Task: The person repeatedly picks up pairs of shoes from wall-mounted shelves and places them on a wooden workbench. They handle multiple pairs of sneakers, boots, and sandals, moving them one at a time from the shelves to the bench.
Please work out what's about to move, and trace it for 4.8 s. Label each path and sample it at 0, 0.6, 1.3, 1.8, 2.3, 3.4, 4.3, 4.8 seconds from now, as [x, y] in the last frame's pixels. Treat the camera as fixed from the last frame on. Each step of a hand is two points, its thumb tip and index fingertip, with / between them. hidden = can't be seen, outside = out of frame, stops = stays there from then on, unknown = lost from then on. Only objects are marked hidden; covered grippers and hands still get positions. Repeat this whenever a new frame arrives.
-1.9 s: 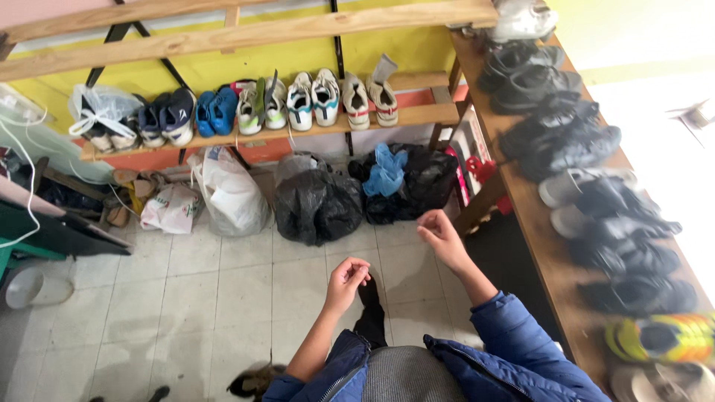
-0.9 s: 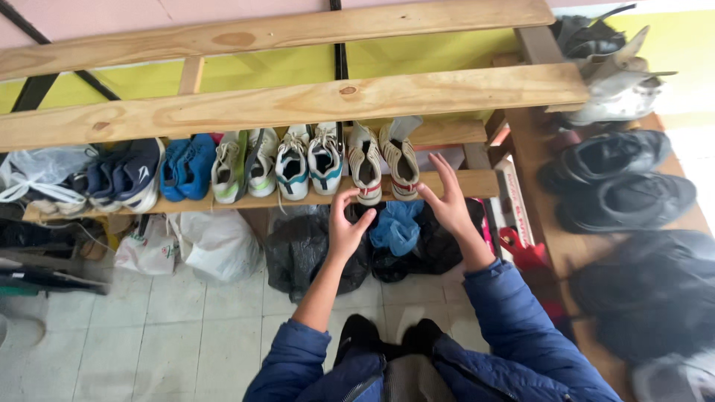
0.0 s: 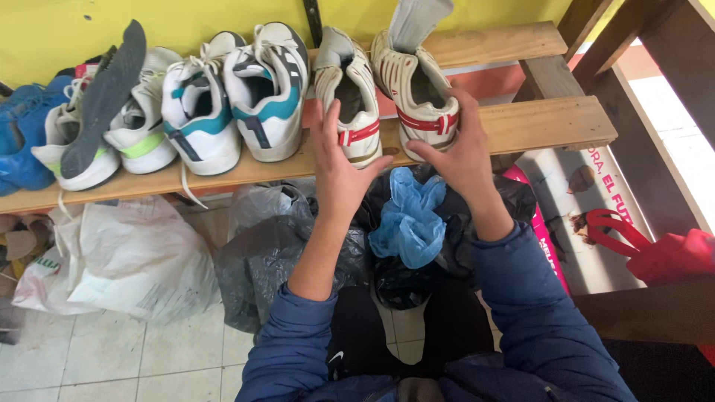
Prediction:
white sneaker with red stripes: [346, 100] [338, 51] [364, 7] outside outside hidden hidden hidden
white sneaker with red stripes and raised tongue: [416, 95] [419, 29] outside outside hidden hidden hidden hidden
left hand: [392, 155]/[334, 98] [381, 123]/[344, 93] [462, 146]/[342, 42] unknown
right hand: [405, 143]/[449, 86] [404, 101]/[457, 57] [596, 31]/outside unknown

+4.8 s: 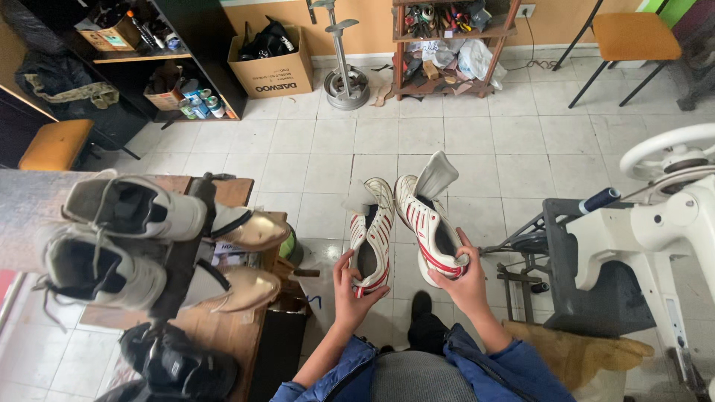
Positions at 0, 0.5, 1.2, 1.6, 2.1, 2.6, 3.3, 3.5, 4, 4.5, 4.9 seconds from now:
white sneaker with red stripes: [372, 234] [366, 125] [268, 94] [207, 105] [119, 118] [77, 175] [75, 227] [78, 231] [75, 224] [89, 216] [89, 216]
white sneaker with red stripes and raised tongue: [429, 229] [412, 128] [296, 88] [230, 93] [147, 119] [91, 183] [84, 247] [90, 257] [84, 246] stops
left hand: [388, 288]/[358, 281] [388, 151]/[362, 149] [294, 89]/[276, 101] [231, 88]/[219, 103] [146, 86]/[142, 101] [96, 131]/[98, 139] [82, 180]/[81, 183] [80, 183]/[79, 185] [75, 175]/[67, 178] [93, 117]/[108, 117] [180, 70]/[183, 66]
right hand: [428, 271]/[457, 258] [417, 129]/[438, 113] [301, 66]/[308, 49] [233, 60]/[234, 44] [146, 64]/[139, 52] [82, 107]/[67, 102] [61, 167]/[39, 167] [69, 169]/[46, 173] [34, 153]/[16, 164] [81, 107]/[80, 110] [145, 85]/[149, 85]

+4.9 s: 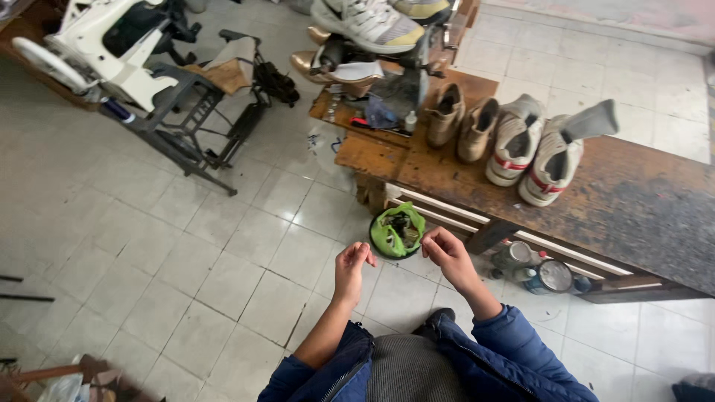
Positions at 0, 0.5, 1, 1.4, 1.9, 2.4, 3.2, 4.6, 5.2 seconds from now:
left hand: [366, 243]/[365, 263] [259, 286]/[265, 303] [214, 188]/[219, 204] [195, 111]/[199, 124] [175, 30]/[176, 42] outside outside outside outside
right hand: [425, 239]/[422, 244] [320, 258]/[319, 265] [261, 164]/[265, 175] [234, 102]/[233, 106] [202, 21]/[201, 22] outside outside outside outside

